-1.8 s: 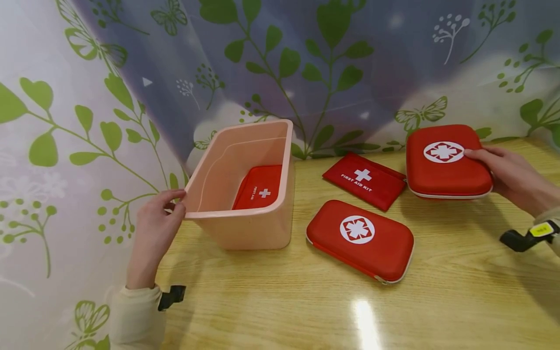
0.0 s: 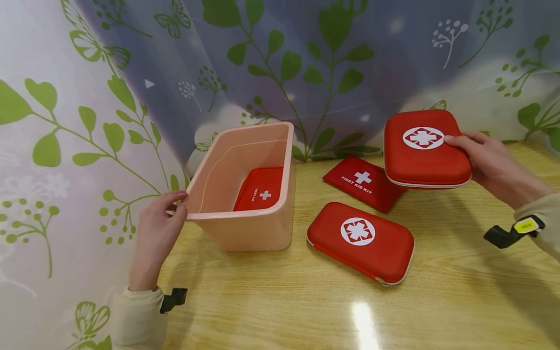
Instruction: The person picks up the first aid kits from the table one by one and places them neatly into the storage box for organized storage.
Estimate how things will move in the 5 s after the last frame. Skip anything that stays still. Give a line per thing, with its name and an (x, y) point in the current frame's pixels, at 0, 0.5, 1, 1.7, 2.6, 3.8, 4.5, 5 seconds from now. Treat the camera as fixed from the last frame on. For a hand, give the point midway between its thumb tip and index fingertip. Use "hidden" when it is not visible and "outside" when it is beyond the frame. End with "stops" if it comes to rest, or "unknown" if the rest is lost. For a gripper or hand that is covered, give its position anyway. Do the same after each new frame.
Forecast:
square red first aid case: (426, 148) (421, 145) (414, 141) (401, 134) (380, 130) (348, 133) (324, 135) (310, 137)
right hand: (442, 136) (435, 134) (428, 130) (415, 124) (395, 121) (366, 121) (345, 123) (332, 125)

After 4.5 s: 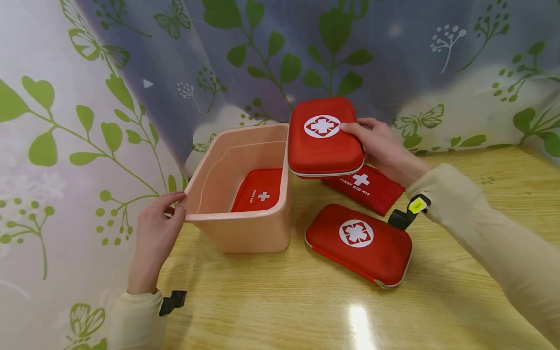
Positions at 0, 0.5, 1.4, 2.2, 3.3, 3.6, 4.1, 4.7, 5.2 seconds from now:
square red first aid case: (324, 137) (310, 139) (286, 138) (262, 146) (254, 181) (258, 186) stops
right hand: (344, 125) (331, 127) (308, 126) (281, 131) (258, 153) (262, 155) unknown

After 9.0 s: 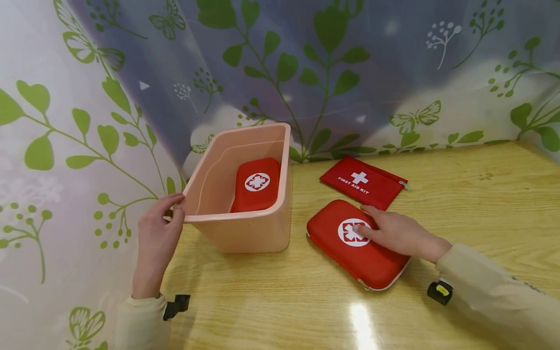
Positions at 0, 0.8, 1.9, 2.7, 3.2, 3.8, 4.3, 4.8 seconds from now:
rectangular red first aid case: (359, 243) (357, 244) (358, 244) (364, 246) (370, 239) (373, 222) (376, 207) (377, 194)
right hand: (354, 216) (361, 216) (365, 219) (372, 218) (379, 210) (385, 197) (389, 184) (390, 172)

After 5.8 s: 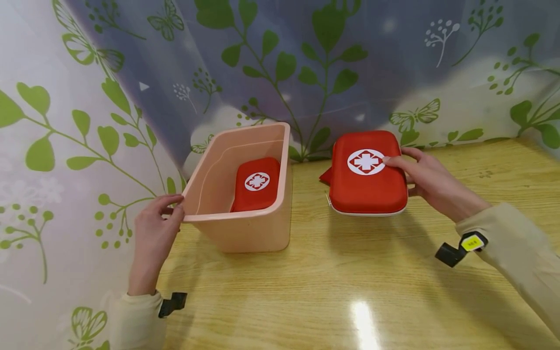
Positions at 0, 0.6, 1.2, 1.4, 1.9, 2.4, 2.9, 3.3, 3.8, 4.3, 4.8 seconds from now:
rectangular red first aid case: (368, 172) (361, 163) (354, 156) (353, 154) (349, 151) (342, 145) (330, 140) (323, 139) (314, 138) (305, 140) (297, 140)
right hand: (386, 153) (380, 145) (371, 138) (369, 136) (365, 133) (361, 127) (351, 123) (345, 123) (336, 122) (327, 124) (319, 124)

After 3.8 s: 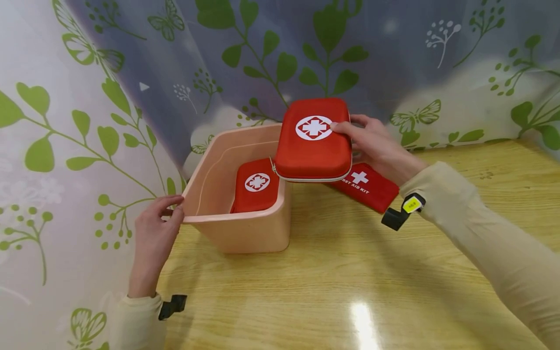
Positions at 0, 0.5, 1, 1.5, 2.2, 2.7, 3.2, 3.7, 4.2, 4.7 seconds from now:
rectangular red first aid case: (314, 139) (305, 141) (297, 141) (286, 141) (271, 145) (260, 151) (252, 157) (246, 166) (247, 182) (250, 185)
right hand: (336, 123) (327, 125) (320, 125) (309, 124) (292, 128) (280, 132) (268, 136) (255, 143) (252, 158) unknown

